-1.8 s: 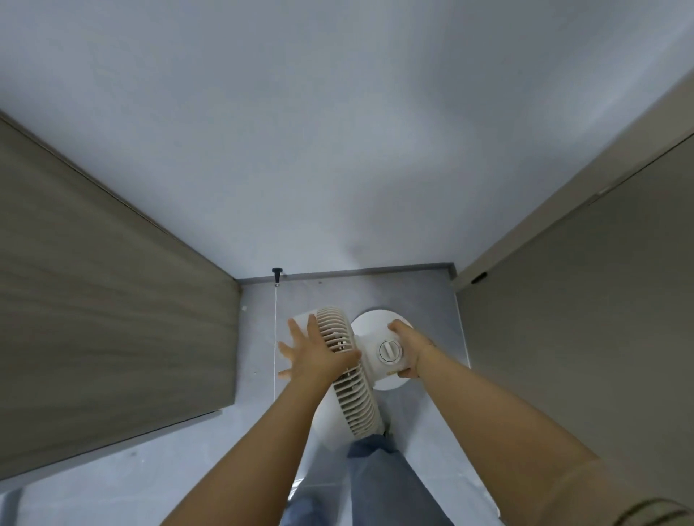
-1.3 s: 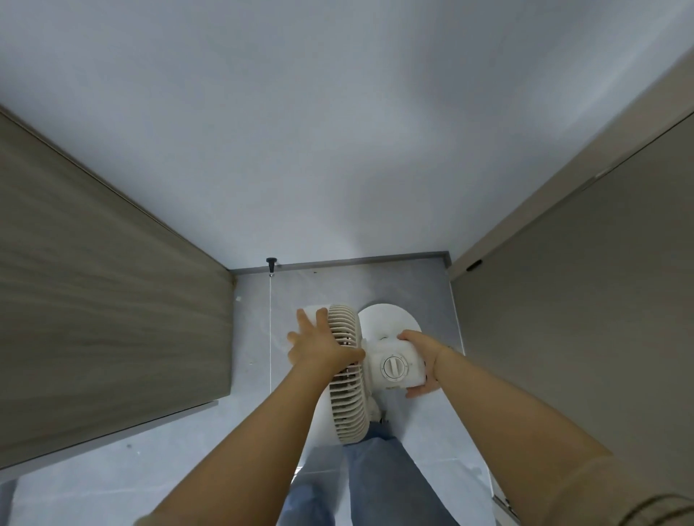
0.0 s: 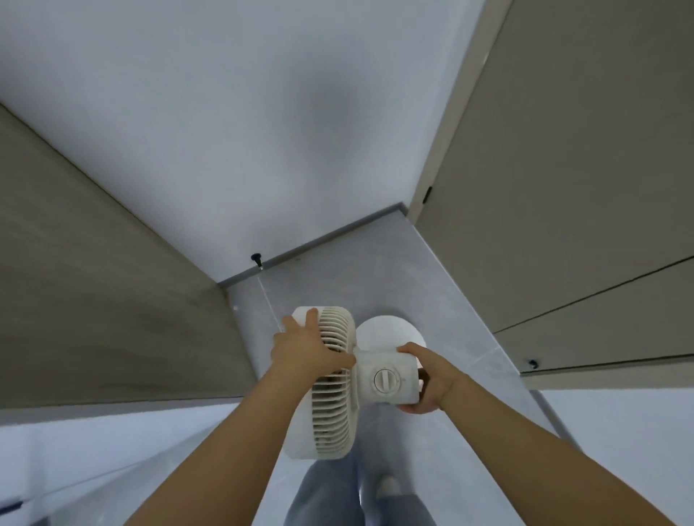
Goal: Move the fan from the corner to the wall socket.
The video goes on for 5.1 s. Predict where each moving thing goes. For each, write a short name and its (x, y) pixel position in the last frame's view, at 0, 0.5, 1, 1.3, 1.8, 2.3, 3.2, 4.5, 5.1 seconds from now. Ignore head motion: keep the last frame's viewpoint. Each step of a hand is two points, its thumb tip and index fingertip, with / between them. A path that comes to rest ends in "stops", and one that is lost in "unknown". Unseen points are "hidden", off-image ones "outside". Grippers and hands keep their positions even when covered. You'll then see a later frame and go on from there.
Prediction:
white pedestal fan: (356, 380) outside outside outside outside outside outside hidden hidden
left hand: (354, 356)/(315, 306) (405, 501)/(332, 414) outside outside outside unknown
right hand: (391, 353)/(395, 372) (439, 457)/(424, 466) outside outside outside outside outside outside unknown

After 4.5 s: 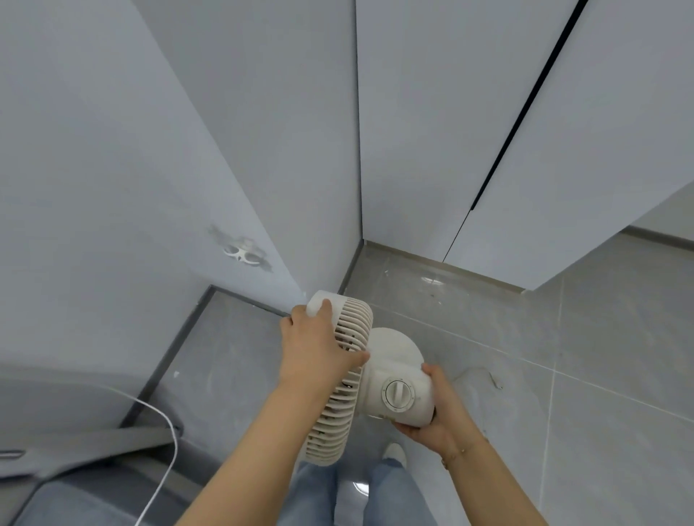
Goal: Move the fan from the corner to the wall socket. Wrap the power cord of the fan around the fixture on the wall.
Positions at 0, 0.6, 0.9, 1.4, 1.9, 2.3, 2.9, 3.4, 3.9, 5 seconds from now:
white pedestal fan: (363, 383) (245, 377) (207, 372) (187, 347) (201, 345) (191, 362) (192, 354) (174, 340) (157, 332) (140, 334)
fan power cord with plug: (475, 371) (475, 371) (475, 371) (475, 371) (475, 371) (475, 371) (475, 371) (475, 371) (475, 371) (210, 411)
left hand: (370, 346)/(331, 303) (217, 342)/(209, 293) (179, 335)/(176, 293) (162, 312)/(150, 279) (169, 311)/(161, 284) (174, 355)/(182, 340) (210, 372)/(200, 333) (194, 354)/(180, 316) (178, 346)/(162, 313) (197, 375)/(207, 374)
right hand: (416, 365)/(399, 372) (281, 370)/(276, 377) (238, 363)/(237, 372) (214, 331)/(213, 340) (220, 347)/(218, 356) (223, 424)/(228, 412) (255, 415)/(249, 407) (249, 398)/(241, 392) (250, 406)/(245, 399) (257, 374)/(253, 368)

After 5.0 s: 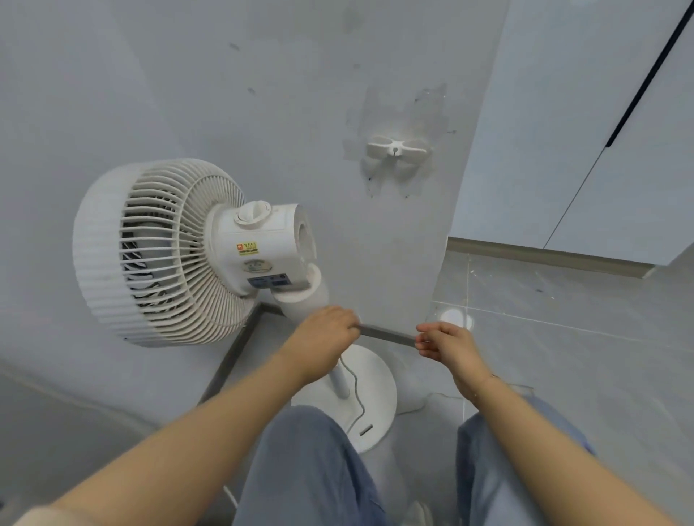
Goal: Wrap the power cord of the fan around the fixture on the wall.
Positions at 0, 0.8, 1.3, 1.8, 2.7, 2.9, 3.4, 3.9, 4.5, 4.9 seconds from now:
white pedestal fan: (247, 271) (247, 271) (247, 271) (247, 271) (234, 243) (256, 245) (262, 255) stops
fan power cord with plug: (360, 410) (379, 380) (365, 372) (360, 375) (444, 309) (470, 299) (499, 332) (489, 361) (453, 350) (424, 330)
left hand: (330, 348)/(347, 344) (394, 302)/(398, 310) (386, 300)/(393, 307) (317, 263)/(325, 244) (296, 238)/(293, 226) (322, 240)/(318, 227) (438, 314)/(445, 274) (360, 317)/(359, 332) (452, 348)/(444, 363) (337, 333)/(332, 339)
right hand: (429, 336)/(416, 331) (438, 350)/(433, 315) (377, 382)/(386, 354) (368, 352)/(360, 366) (438, 313)/(434, 321) (475, 304)/(461, 301) (506, 333)/(516, 347) (545, 395)/(556, 406) (477, 338)/(480, 363) (520, 351)/(554, 366)

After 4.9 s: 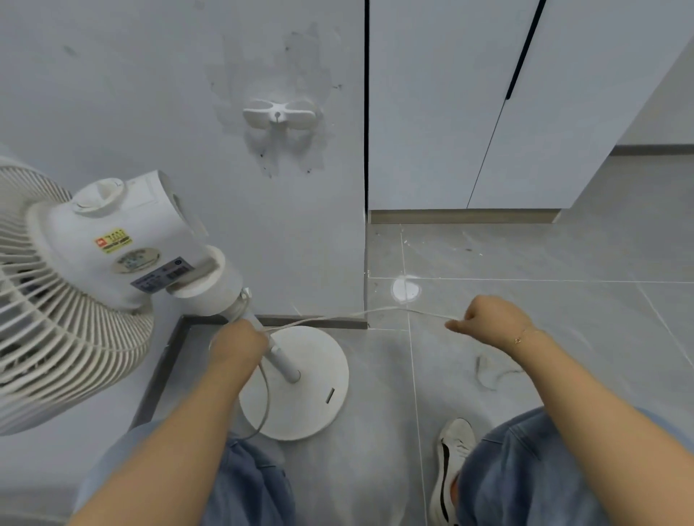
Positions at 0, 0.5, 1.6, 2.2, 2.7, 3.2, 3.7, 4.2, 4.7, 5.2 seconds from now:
fan power cord with plug: (358, 313) (387, 345) (343, 311) (361, 333) (380, 319) (370, 307) (398, 332) (320, 216) (314, 199) (289, 206)
left hand: (255, 339)/(252, 347) (374, 353)/(375, 337) (331, 317)/(336, 332) (363, 341)/(359, 305) (376, 311)/(385, 329) (366, 309)/(367, 324) (217, 125)/(245, 162) (258, 40)/(279, 96) (256, 79)/(254, 77) (272, 98)/(267, 79)
right hand: (448, 320)/(480, 330) (387, 345)/(426, 351) (433, 319)/(454, 334) (394, 312)/(424, 331) (432, 284)/(448, 304) (413, 222)/(401, 227) (385, 180)/(351, 175) (302, 91)/(300, 61) (280, 121)/(271, 131) (282, 130)/(272, 130)

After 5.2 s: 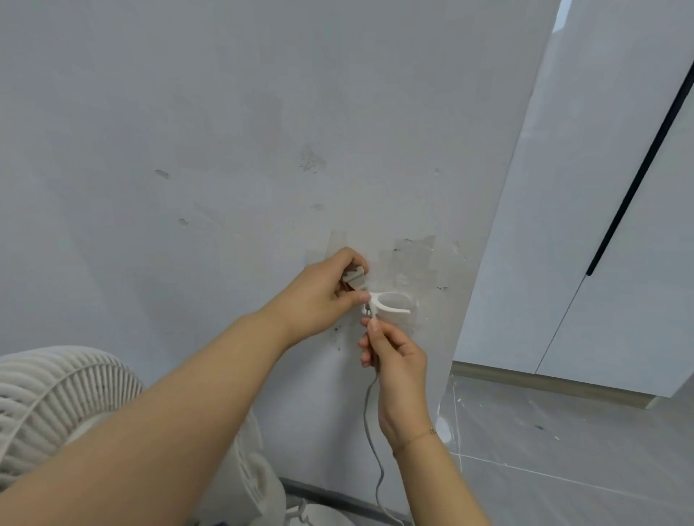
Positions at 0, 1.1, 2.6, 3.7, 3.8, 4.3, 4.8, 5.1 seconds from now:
fan power cord with plug: (368, 423) (354, 422) (368, 351) (367, 343) (366, 352) (397, 476) (404, 419) (398, 410)
left hand: (369, 291)/(366, 272) (370, 297)/(369, 274) (366, 303)/(379, 281) (353, 297)/(366, 273) (319, 289)/(330, 272) (228, 358)/(241, 346) (253, 360)/(264, 341) (275, 368)/(287, 352)
right hand: (371, 323)/(360, 319) (364, 324)/(353, 323) (370, 324)/(367, 316) (365, 349)/(347, 353) (364, 364)/(353, 369) (341, 361)/(353, 389) (317, 276)/(334, 280) (323, 267)/(340, 264)

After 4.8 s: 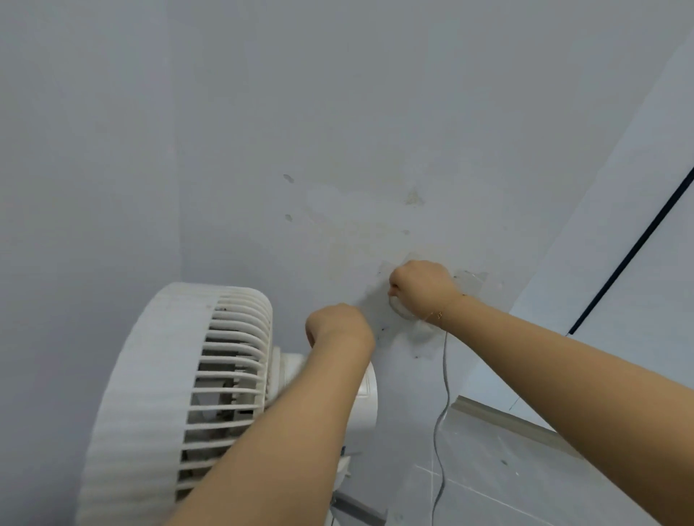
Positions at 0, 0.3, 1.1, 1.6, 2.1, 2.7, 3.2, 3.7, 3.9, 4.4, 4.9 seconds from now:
fan power cord with plug: (446, 401) (440, 395) (511, 408) (456, 414) (415, 416) (398, 409) (414, 397) (474, 382) (495, 381) (510, 401) (494, 405)
left hand: (345, 334)/(345, 323) (360, 344)/(361, 335) (361, 343)/(362, 339) (359, 349)/(352, 347) (351, 347)/(350, 345) (346, 352)/(340, 353) (349, 348)/(345, 344) (349, 348)/(347, 348) (354, 350)/(354, 347) (391, 334)/(401, 296) (388, 339)/(404, 291)
right hand: (394, 283)/(404, 289) (398, 277)/(409, 278) (468, 298)/(476, 313) (452, 337)/(440, 345) (407, 361)/(396, 368) (381, 317)/(378, 332) (400, 291)/(403, 301) (432, 270)/(438, 283) (445, 270)/(461, 285) (470, 289)/(489, 306) (462, 323)/(461, 340)

